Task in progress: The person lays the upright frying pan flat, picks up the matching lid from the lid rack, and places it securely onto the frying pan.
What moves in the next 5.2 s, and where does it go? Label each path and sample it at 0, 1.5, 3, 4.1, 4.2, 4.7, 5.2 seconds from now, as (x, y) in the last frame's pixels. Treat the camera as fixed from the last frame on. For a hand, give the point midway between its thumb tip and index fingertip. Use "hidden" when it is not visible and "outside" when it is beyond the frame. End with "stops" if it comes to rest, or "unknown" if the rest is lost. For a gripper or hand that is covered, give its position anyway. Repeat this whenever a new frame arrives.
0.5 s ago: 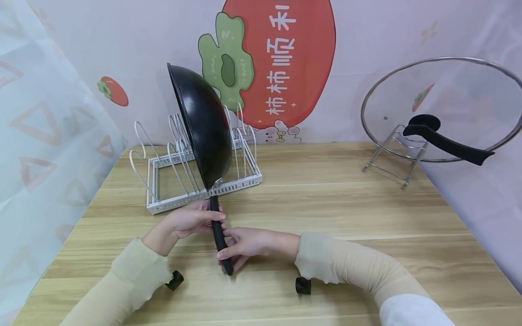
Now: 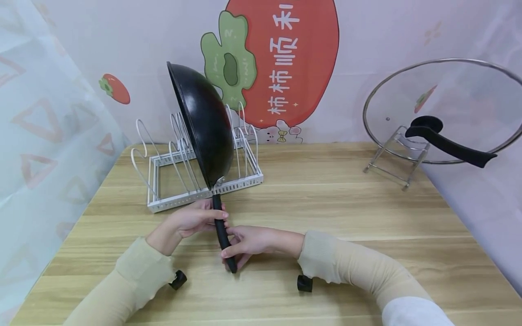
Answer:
black frying pan: (205, 130) (200, 127) (195, 111) (189, 97) (188, 94) (185, 82) (191, 72)
left hand: (225, 216) (227, 214) (229, 206) (226, 198) (226, 197) (226, 191) (229, 185)
right hand: (218, 250) (222, 248) (225, 241) (223, 237) (223, 237) (223, 231) (225, 226)

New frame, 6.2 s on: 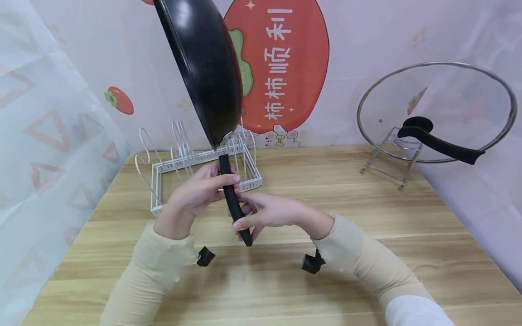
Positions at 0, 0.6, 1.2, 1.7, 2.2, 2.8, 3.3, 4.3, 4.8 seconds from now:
black frying pan: (208, 72) (220, 69) (229, 67) (237, 65) (250, 67) (261, 67) (270, 68) (284, 71) (293, 73)
left hand: (235, 177) (243, 174) (252, 170) (258, 168) (267, 171) (275, 170) (281, 170) (290, 173) (295, 177)
right hand: (231, 219) (236, 217) (245, 214) (251, 214) (258, 214) (264, 214) (270, 216) (275, 218) (278, 222)

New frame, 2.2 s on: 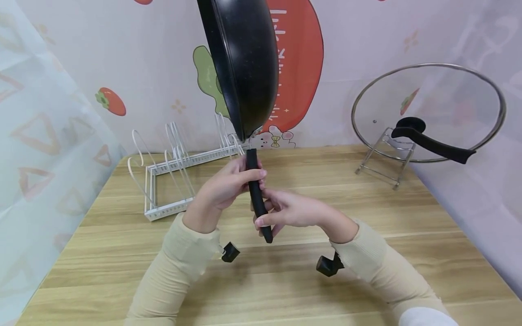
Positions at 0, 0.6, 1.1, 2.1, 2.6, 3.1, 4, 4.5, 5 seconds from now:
black frying pan: (245, 68) (256, 67) (265, 69) (279, 72) (288, 73) (294, 77) (311, 85) (313, 92) (317, 106)
left hand: (263, 172) (271, 170) (277, 171) (286, 174) (291, 178) (293, 181) (299, 190) (300, 195) (306, 199)
right hand: (255, 216) (260, 216) (266, 218) (272, 219) (275, 223) (274, 225) (275, 235) (278, 237) (285, 240)

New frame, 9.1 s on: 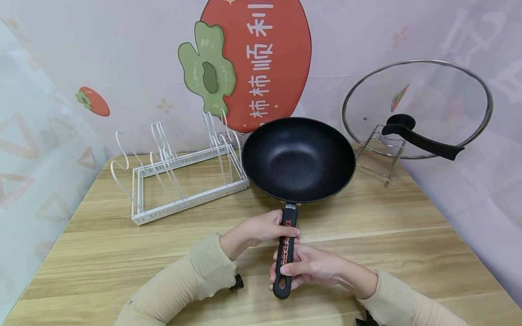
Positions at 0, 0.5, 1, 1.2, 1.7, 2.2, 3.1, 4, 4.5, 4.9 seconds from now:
right hand: (276, 268) (277, 272) (279, 275) (278, 277) (277, 276) (276, 274) (281, 274) (292, 277) (297, 265) (301, 256)

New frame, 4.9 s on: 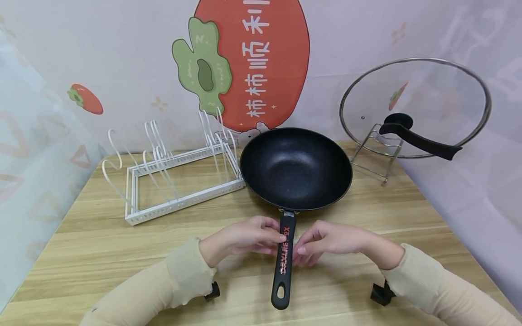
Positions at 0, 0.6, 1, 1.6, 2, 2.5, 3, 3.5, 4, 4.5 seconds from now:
left hand: (285, 239) (278, 236) (278, 221) (283, 185) (298, 164) (312, 137) (332, 125) (341, 127) (355, 128) (364, 135)
right hand: (296, 257) (308, 233) (327, 202) (374, 158) (387, 144) (397, 131) (403, 122) (401, 123) stops

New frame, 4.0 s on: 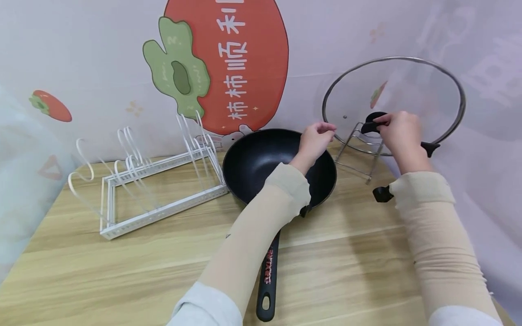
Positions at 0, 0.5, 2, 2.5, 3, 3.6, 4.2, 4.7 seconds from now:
glass lid with black handle: (393, 107) (393, 106) (393, 106) (397, 109) (399, 112) (403, 117) (405, 121) (405, 124)
metal wire lid rack: (359, 152) (359, 152) hidden (361, 153) (362, 157) (363, 162) (363, 167) (362, 171)
left hand: (337, 129) (346, 135) unknown
right hand: (380, 121) (380, 121) (379, 121) (379, 125) (381, 128) (381, 134) (382, 138) (381, 140)

